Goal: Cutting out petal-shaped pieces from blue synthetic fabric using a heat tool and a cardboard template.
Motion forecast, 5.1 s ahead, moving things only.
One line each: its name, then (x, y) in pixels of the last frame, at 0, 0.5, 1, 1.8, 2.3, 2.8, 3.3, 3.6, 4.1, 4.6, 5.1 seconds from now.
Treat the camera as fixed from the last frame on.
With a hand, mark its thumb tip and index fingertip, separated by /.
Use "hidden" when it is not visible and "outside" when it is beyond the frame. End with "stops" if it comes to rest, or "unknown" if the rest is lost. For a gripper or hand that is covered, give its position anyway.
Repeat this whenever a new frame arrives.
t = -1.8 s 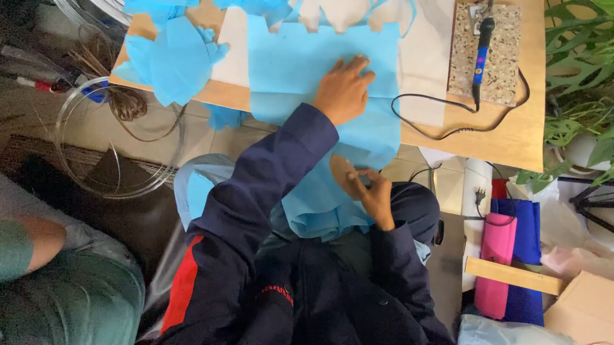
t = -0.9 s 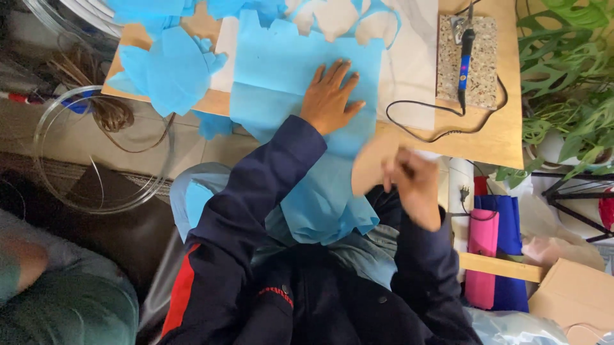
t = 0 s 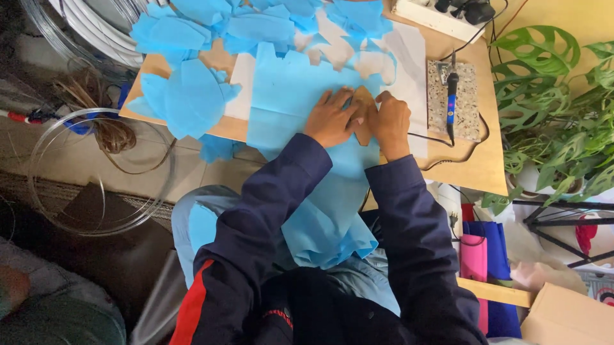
brown cardboard petal template: (363, 116) (381, 95) (364, 113) (365, 116) stops
blue and black soldering iron: (451, 102) (451, 102) (451, 102) (451, 102) (451, 102) (451, 102) (451, 102) (451, 102) (451, 106) (517, 122) (483, 110)
left hand: (360, 120)/(357, 105) (349, 119)/(353, 95) (355, 120)/(357, 107) (358, 128)/(356, 109) (361, 134)/(360, 109) (361, 136)/(359, 109) (360, 132)/(360, 111) (361, 132)/(361, 111) (363, 134)/(365, 108) (367, 131)/(366, 107) (365, 132)/(371, 107)
right hand: (374, 103)/(379, 102) (392, 88)/(392, 85) (387, 119)/(373, 122) (369, 131)/(372, 116) (377, 124)/(376, 113) (378, 122)/(374, 113) (376, 121)/(373, 111) (381, 120)/(377, 110) (454, 109)/(442, 106) (519, 113)/(519, 110) (473, 104)/(478, 97)

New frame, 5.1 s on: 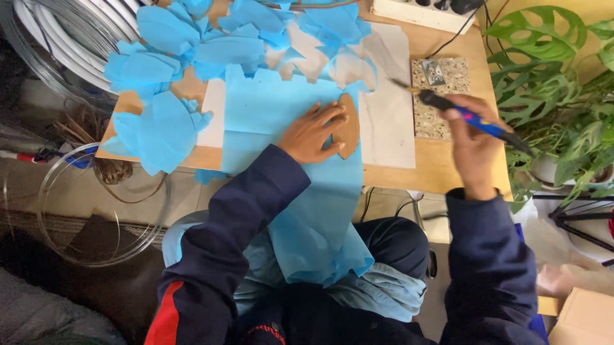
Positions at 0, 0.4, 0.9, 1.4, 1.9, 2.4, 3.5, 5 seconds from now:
blue and black soldering iron: (462, 113) (409, 107) (402, 111) (400, 111) (398, 111) (390, 123) (379, 175) (356, 205)
right hand: (448, 109)/(452, 100) (399, 105)/(401, 99) (391, 109)/(393, 103) (389, 109)/(392, 104) (387, 108)/(387, 104) (382, 117)/(383, 114) (368, 166)/(373, 164) (343, 198)/(348, 194)

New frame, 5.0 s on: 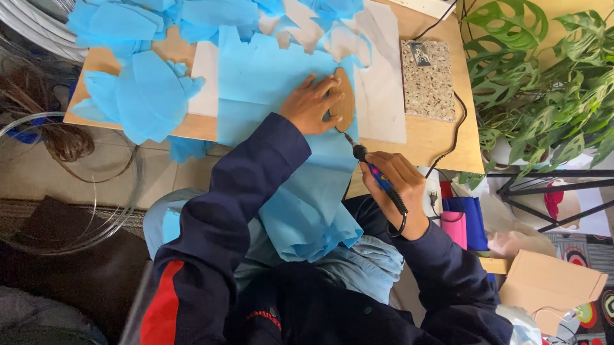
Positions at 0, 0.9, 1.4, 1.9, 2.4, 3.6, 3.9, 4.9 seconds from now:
blue and black soldering iron: (374, 170) (417, 102) (397, 90) (394, 108) (399, 130) (380, 166) (377, 169) (424, 118)
right hand: (361, 163)/(366, 160) (406, 97)/(405, 94) (387, 83)/(388, 81) (384, 98)/(386, 99) (389, 120)/(391, 120) (368, 154)/(371, 152) (364, 158)/(368, 157) (410, 107)/(413, 106)

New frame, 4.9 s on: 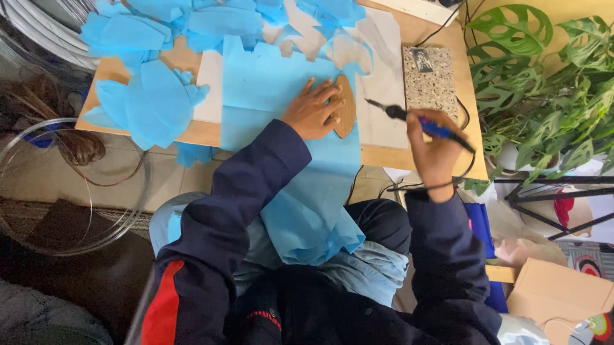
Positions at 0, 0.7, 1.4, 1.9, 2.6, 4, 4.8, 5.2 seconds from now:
blue and black soldering iron: (424, 125) (400, 71) (392, 72) (389, 59) (381, 57) (359, 68) (355, 82) (355, 75)
right hand: (410, 113)/(413, 112) (390, 68)/(395, 66) (381, 67)/(386, 67) (378, 56)/(384, 56) (369, 56)/(374, 54) (351, 62)/(356, 66) (346, 77)/(352, 78) (346, 69)/(352, 72)

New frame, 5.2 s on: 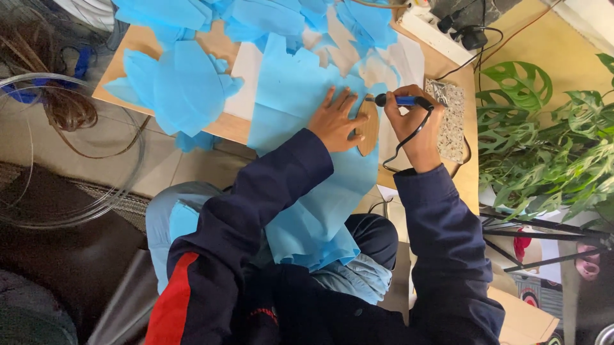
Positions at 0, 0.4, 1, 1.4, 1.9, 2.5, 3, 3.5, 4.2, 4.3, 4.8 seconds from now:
blue and black soldering iron: (399, 101) (399, 99) (397, 105) (396, 110) (395, 105) (413, 111) (467, 160) (418, 161) (388, 142) (387, 141) (383, 143)
left hand: (362, 137)/(364, 121) (362, 135)/(363, 121) (363, 135)/(364, 123) (363, 135)/(365, 125) (363, 136)/(364, 126) (364, 135)/(364, 125) (367, 135)/(370, 121) (347, 119)/(374, 95) (359, 123)/(371, 90) (364, 121)/(369, 90) (355, 117)/(368, 92)
right hand: (391, 93)/(396, 97) (391, 91)/(397, 96) (388, 100)/(394, 104) (387, 103)/(393, 108) (389, 97)/(393, 104) (402, 104)/(408, 106) (458, 147)/(459, 151) (411, 149)/(411, 150) (385, 129)/(386, 133) (383, 128)/(385, 132) (380, 131)/(381, 135)

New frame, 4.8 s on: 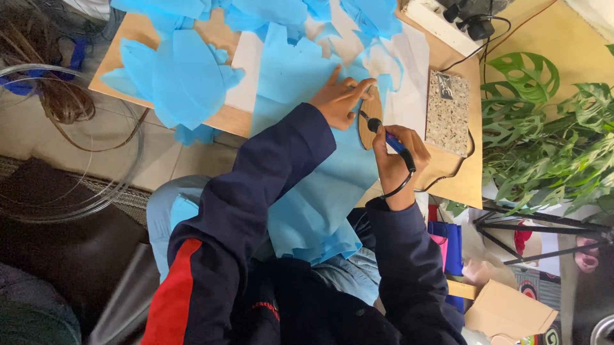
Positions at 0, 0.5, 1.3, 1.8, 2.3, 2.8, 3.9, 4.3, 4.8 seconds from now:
blue and black soldering iron: (390, 139) (396, 151) (412, 169) (420, 177) (429, 184) (437, 185) (429, 185) (423, 182) (430, 184)
left hand: (360, 112)/(373, 86) (351, 111)/(374, 83) (353, 112)/(367, 111) (354, 129)/(367, 113) (353, 129)/(366, 115) (355, 127)/(364, 116) (371, 123)/(369, 114) (369, 130)/(370, 113) (368, 130)/(370, 113)
right hand: (386, 127)/(387, 131) (389, 139)/(392, 143) (405, 157)/(408, 160) (414, 165)/(414, 168) (422, 171)/(422, 173) (430, 173)/(430, 179) (423, 172)/(423, 175) (415, 169)/(418, 172) (422, 170)/(422, 174)

